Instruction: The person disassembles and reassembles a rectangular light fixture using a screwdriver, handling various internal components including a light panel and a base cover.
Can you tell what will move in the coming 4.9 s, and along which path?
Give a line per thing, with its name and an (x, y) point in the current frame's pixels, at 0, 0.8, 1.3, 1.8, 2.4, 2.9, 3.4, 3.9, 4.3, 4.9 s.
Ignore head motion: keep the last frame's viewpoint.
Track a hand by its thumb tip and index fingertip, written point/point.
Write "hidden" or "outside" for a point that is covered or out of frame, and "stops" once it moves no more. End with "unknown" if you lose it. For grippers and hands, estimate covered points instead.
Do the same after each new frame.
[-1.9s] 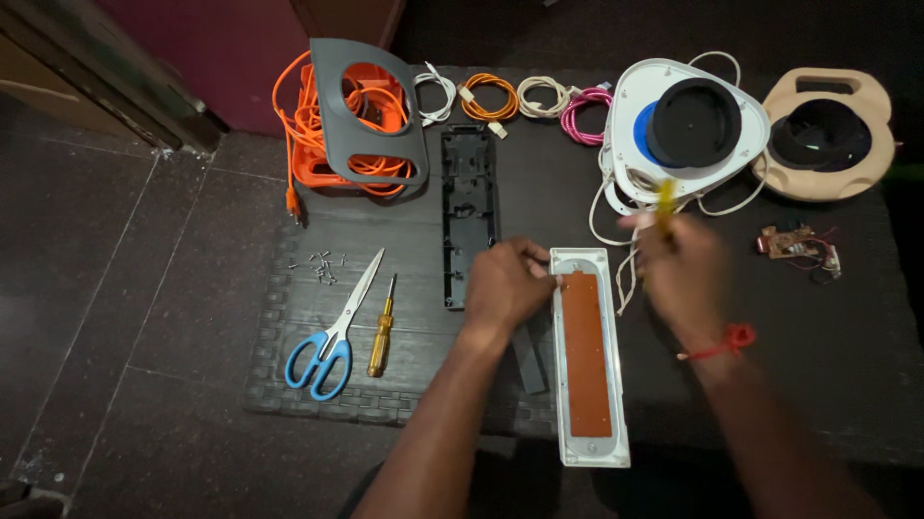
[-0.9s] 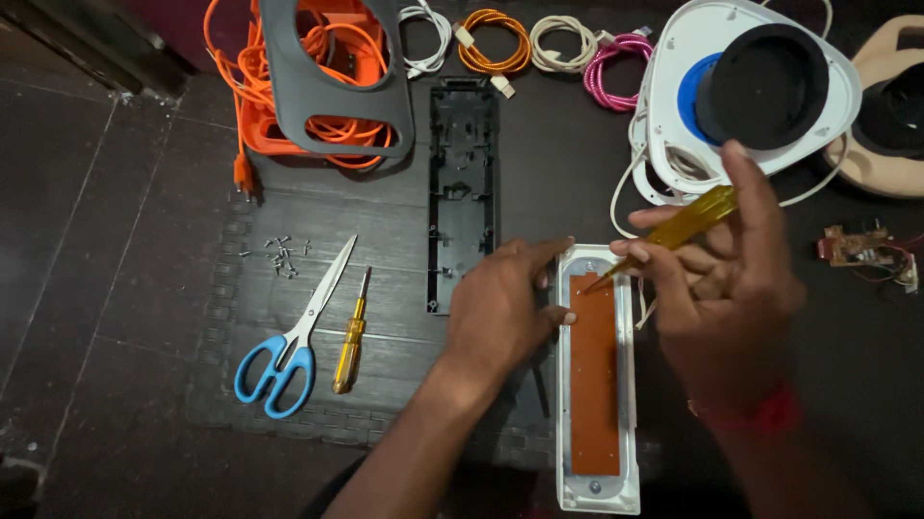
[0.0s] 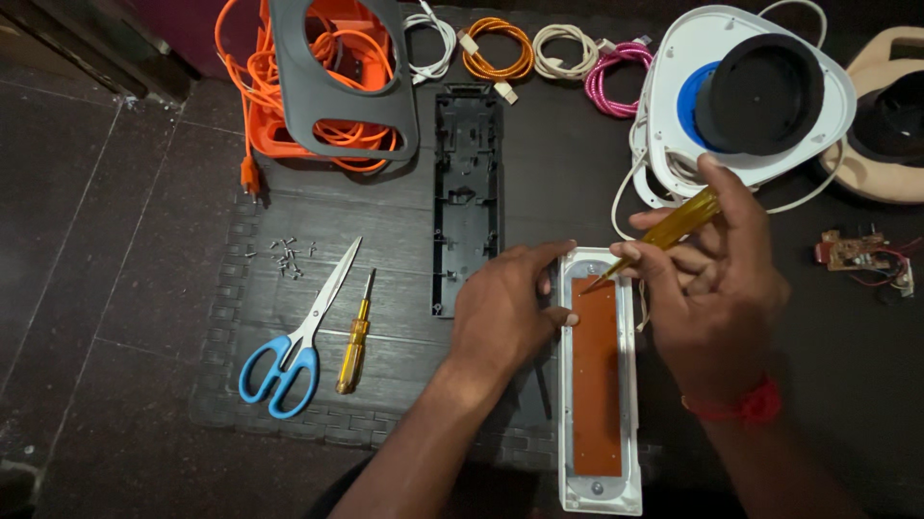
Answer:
yellow-handled screwdriver with sleeved shaft: (661, 236) (647, 255) (626, 278) (641, 276) (658, 277) (628, 277) (643, 285) (646, 285) (642, 288) (663, 277)
right hand: (653, 225)/(701, 157) (629, 245)/(674, 211) (619, 262)/(622, 218) (600, 278)/(627, 207) (601, 284)/(649, 226) (619, 266)/(631, 222) (627, 279)/(626, 206) (647, 280)/(618, 243) (608, 303)/(620, 260) (623, 263)/(672, 267)

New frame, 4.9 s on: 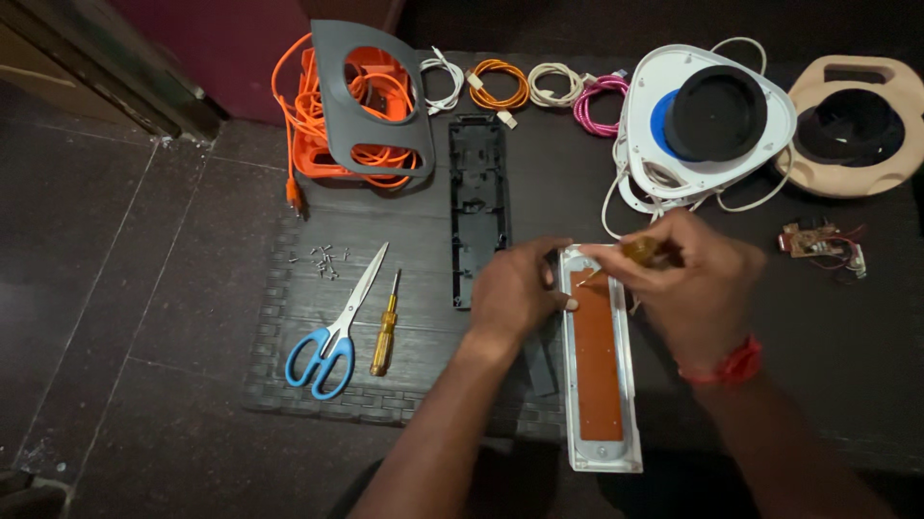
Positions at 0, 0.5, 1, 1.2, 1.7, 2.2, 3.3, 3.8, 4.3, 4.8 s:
yellow-handled screwdriver with sleeved shaft: (630, 255) (658, 224) (433, 226) (325, 224) (257, 280) (262, 263) (517, 253) (563, 248) (571, 248) (555, 234)
small metal screw: hidden hidden hidden hidden hidden (344, 263) (581, 279) (619, 269) (632, 269) (631, 325)
left hand: (571, 311)/(565, 241) (590, 320)/(592, 257) (439, 224)/(467, 231) (320, 224)/(351, 238) (280, 284)/(273, 280) (290, 275)/(281, 273) (567, 274)/(574, 275) (611, 266)/(611, 272) (626, 267)/(624, 273) (590, 269)/(565, 259)
right hand: (598, 246)/(636, 247) (703, 188)/(673, 194) (482, 260)/(484, 246) (424, 287)/(426, 264) (368, 280)/(359, 274) (352, 258)/(346, 251) (595, 275)/(593, 267) (633, 266)/(621, 258) (641, 274)/(641, 261) (638, 326)/(630, 316)

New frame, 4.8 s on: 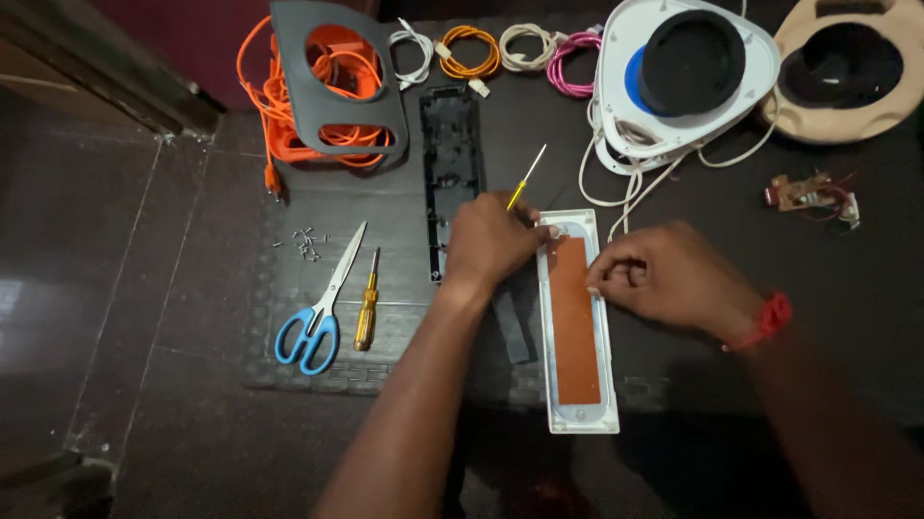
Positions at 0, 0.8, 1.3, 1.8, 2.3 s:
small metal screw: (591, 291) (585, 316) stops
right hand: (598, 291)/(590, 281) (594, 313)/(586, 307) (591, 315)/(588, 306) (593, 314)/(589, 309) (585, 313)/(587, 306)

